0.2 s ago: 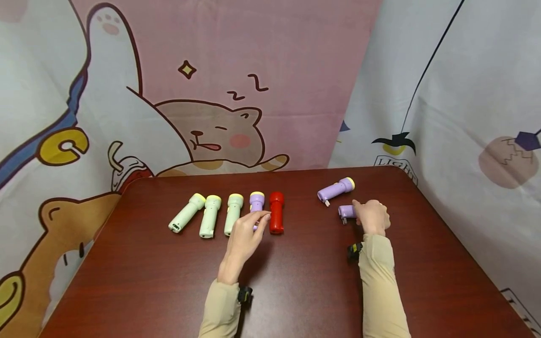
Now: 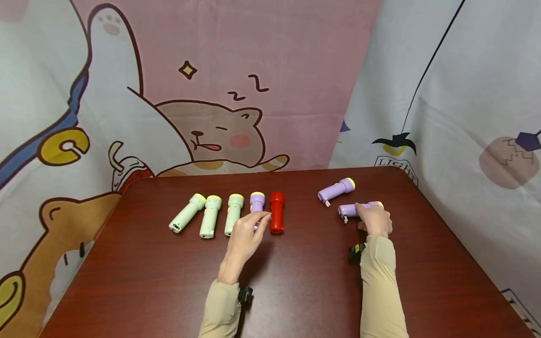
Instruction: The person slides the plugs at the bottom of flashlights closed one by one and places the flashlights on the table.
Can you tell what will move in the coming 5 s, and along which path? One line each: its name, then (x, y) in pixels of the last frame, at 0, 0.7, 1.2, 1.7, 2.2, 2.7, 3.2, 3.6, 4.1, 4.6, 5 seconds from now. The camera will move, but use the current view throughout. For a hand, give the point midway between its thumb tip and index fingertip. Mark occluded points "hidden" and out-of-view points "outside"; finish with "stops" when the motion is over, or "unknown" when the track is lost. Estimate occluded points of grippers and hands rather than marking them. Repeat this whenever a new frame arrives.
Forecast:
purple flashlight with yellow rim: (361, 209) (359, 205) (348, 193) (330, 185) (312, 189) (299, 196) (296, 198) stops
left hand: (273, 217) (278, 220) (283, 221) (285, 220) stops
right hand: (365, 211) (360, 207) (347, 196) (332, 188) (315, 193) (303, 201) (300, 204) stops

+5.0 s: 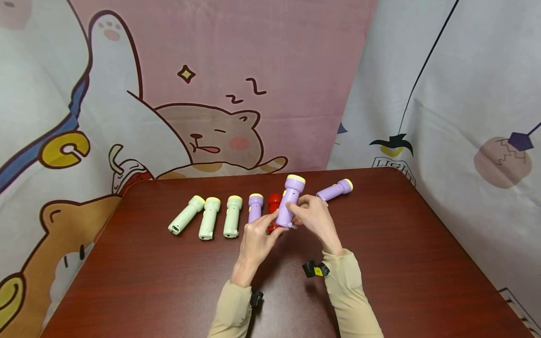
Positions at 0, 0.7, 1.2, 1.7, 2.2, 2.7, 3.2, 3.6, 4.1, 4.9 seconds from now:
purple flashlight with yellow rim: (290, 201) (289, 201) (289, 202) (290, 202) (289, 203) (290, 204) (289, 206) (292, 209) (290, 214) (292, 217)
right hand: (294, 206) (293, 207) (293, 207) (293, 208) (294, 208) (294, 210) (295, 210) (297, 212) (296, 218) (308, 207)

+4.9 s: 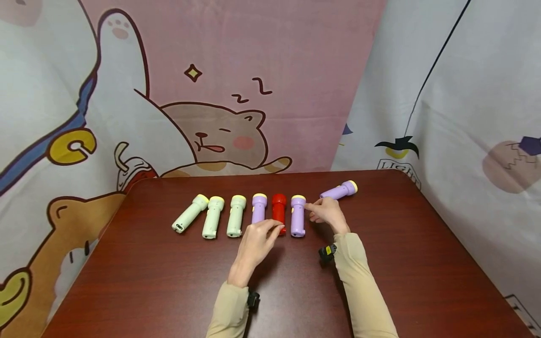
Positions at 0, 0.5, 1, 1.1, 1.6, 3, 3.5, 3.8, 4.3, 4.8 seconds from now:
purple flashlight with yellow rim: (339, 192) (338, 193) (337, 190) (336, 190) (336, 190) (302, 188) (292, 196) stops
left hand: (286, 228) (286, 228) (286, 228) (286, 228) (286, 228) (285, 220) stops
right hand: (312, 208) (337, 193) (338, 192) (338, 191) (339, 192) (306, 193) (296, 200) stops

